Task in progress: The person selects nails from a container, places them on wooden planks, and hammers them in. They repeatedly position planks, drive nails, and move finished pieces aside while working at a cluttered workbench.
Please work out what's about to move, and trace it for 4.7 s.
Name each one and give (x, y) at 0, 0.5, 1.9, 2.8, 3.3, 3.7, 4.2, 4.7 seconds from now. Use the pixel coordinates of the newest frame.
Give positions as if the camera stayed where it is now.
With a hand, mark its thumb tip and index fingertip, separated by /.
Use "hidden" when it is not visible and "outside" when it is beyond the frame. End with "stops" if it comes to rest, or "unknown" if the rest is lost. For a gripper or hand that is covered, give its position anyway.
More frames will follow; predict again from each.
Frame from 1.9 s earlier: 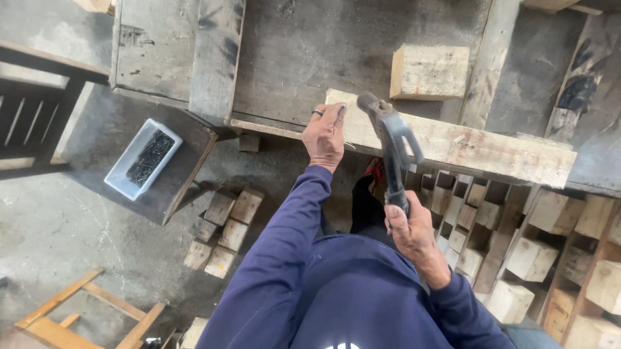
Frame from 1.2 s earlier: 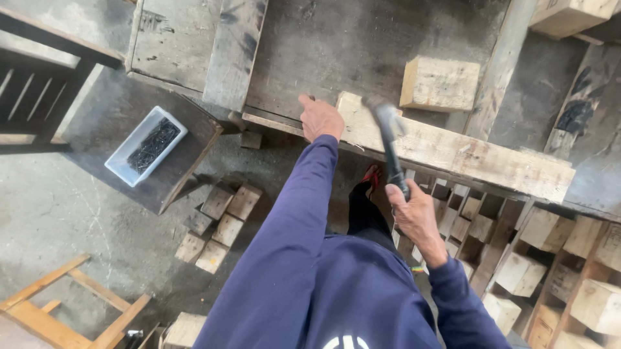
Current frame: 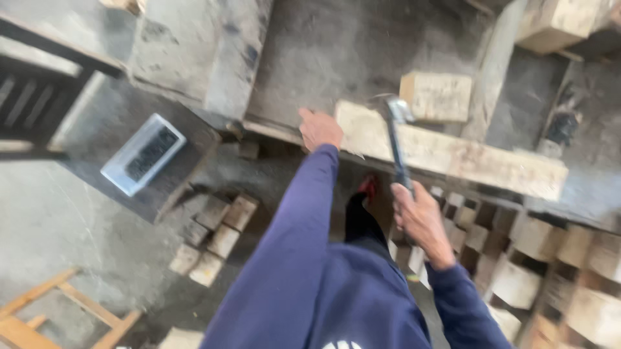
claw hammer with black grip: (397, 153) (381, 166) (547, 191) (545, 207) stops
long pale plank with end blocks: (451, 153) (451, 153) (470, 174) (469, 165) (471, 158) (457, 161) (492, 151) (470, 167)
pale wooden block: (436, 97) (436, 97) (436, 97) (419, 119) (412, 146) (415, 149) (422, 150) (425, 149)
left hand: (317, 109)/(309, 112) (316, 111)/(310, 112) (392, 167)/(389, 175) (399, 176)/(397, 189) (387, 170)/(388, 187) (389, 178)/(388, 190) (417, 188)/(401, 172) (398, 190)/(407, 145)
right hand: (396, 187)/(397, 196) (384, 193)/(386, 188) (535, 209)/(555, 207) (415, 120)/(413, 90) (413, 146)/(408, 141) (431, 146)/(425, 141) (409, 218)/(433, 199) (400, 185)/(427, 148)

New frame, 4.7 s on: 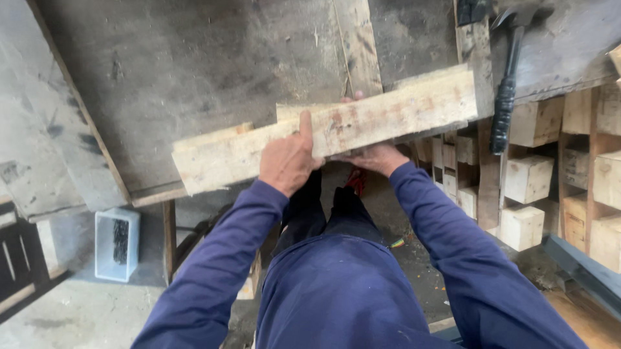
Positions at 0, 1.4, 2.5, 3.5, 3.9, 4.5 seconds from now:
long pale plank with end blocks: (328, 131) (337, 130) (353, 123) (339, 136) (339, 129) (333, 124)
pale wooden block: (310, 111) (328, 114) (330, 111) (330, 111) (330, 111) (327, 107)
left hand: (320, 161)/(301, 110) (329, 159)/(313, 109) (295, 158)/(270, 119) (301, 181)/(284, 112) (310, 172)/(290, 109) (306, 164)/(282, 118)
right hand: (322, 153)/(324, 101) (342, 159)/(358, 109) (294, 200)/(291, 175) (341, 186)/(351, 165) (357, 172)/(380, 141) (338, 147)/(351, 137)

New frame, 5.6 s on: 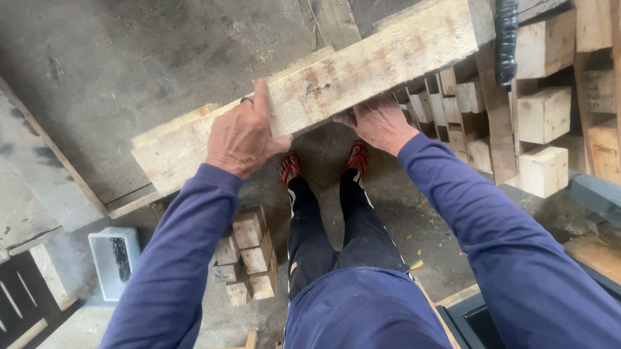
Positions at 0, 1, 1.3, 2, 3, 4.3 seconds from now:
handful of dark nails: hidden (209, 80) (215, 80) hidden hidden (219, 89)
left hand: (291, 139)/(260, 81) (219, 77)/(218, 65) (222, 72)/(228, 65) (293, 108)/(269, 84) (289, 131)/(263, 95) (241, 78)/(226, 64)
right hand: (327, 116)/(343, 79) (265, 180)/(265, 148) (240, 159)/(275, 156) (339, 129)/(363, 100) (308, 125)/(316, 88) (316, 130)/(349, 78)

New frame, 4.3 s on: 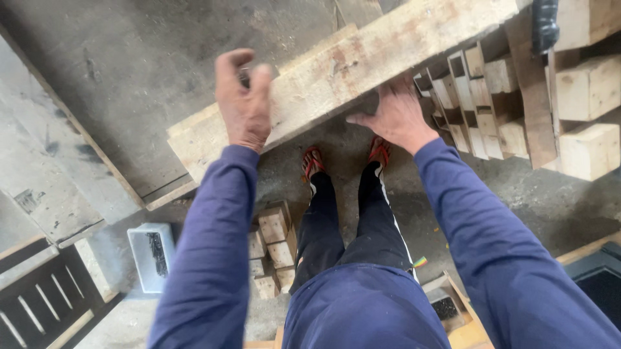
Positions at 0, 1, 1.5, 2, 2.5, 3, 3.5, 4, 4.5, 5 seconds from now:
handful of dark nails: (244, 78) (237, 84) (246, 81) (254, 81) hidden hidden hidden hidden hidden (225, 87)
left hand: (266, 65)/(251, 52) (244, 69)/(248, 65) (256, 66)/(259, 66) (264, 68)/(267, 66) (292, 72)/(286, 65) (308, 130)/(275, 78) (307, 123)/(280, 86) (305, 126)/(280, 86) (304, 128)/(276, 79) (231, 86)/(228, 71)
right hand: (341, 116)/(374, 60) (358, 114)/(373, 74) (299, 181)/(295, 146) (278, 154)/(289, 140) (383, 105)/(395, 86) (358, 94)/(367, 70) (359, 94)/(364, 68) (366, 104)/(374, 68) (354, 113)/(374, 70) (327, 185)/(323, 148)

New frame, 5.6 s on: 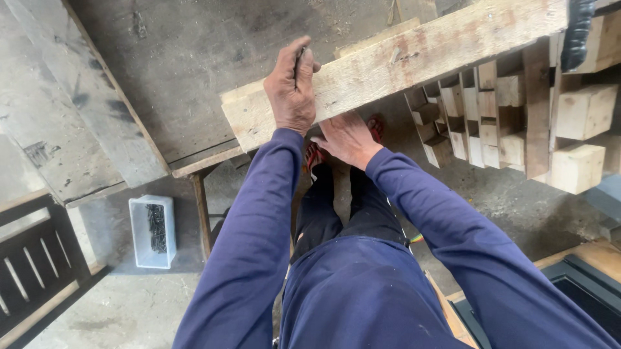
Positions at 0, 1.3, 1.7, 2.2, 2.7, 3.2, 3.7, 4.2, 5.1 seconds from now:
claw hammer with black grip: (578, 19) (587, 35) (446, 123) (475, 122) (475, 124) outside outside outside (458, 108)
long pale plank with end blocks: (393, 63) (378, 61) stops
handful of dark nails: (298, 62) (383, 65) (389, 66) (397, 66) (390, 54) (335, 21) (338, 27) (332, 22) (318, 59)
single steel nail: hidden (384, 57) (396, 55) (409, 53) (403, 47) (403, 47) hidden hidden hidden
left hand: (308, 55)/(303, 40) (405, 58)/(401, 50) (413, 61)/(408, 53) (421, 61)/(417, 52) (413, 45)/(417, 17) (338, 2)/outside (340, 10)/(333, 2) (333, 9)/(336, 4) (302, 45)/(305, 29)
right hand: (313, 139)/(317, 107) (543, 97)/(535, 91) (437, 166)/(434, 165) (463, 170)/(456, 168) (469, 175)/(461, 175) outside outside outside (459, 146)/(451, 158)

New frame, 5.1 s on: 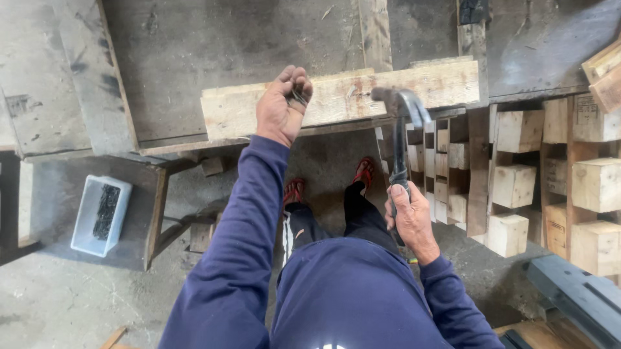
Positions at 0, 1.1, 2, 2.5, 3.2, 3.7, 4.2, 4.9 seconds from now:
claw hammer with black grip: (400, 155) (380, 153) (373, 171) (368, 154) (373, 98) (380, 113) (360, 110) (378, 155)
handful of dark nails: (298, 94) (301, 117) (298, 85) (303, 83) (297, 77) (297, 78) (299, 78) (314, 93)
left hand: (287, 80)/(291, 69) (305, 89)/(297, 100) (317, 79)/(315, 78) (320, 79)/(312, 85) (311, 67)/(305, 72) (313, 71)/(306, 74) (315, 71)/(308, 75) (329, 90)/(326, 89)
right hand: (396, 185)/(391, 196) (379, 176)/(375, 187) (383, 198)/(393, 194) (402, 163)/(413, 144) (380, 115)/(378, 134) (382, 142)/(373, 153) (367, 125)/(363, 144) (378, 188)/(374, 195)

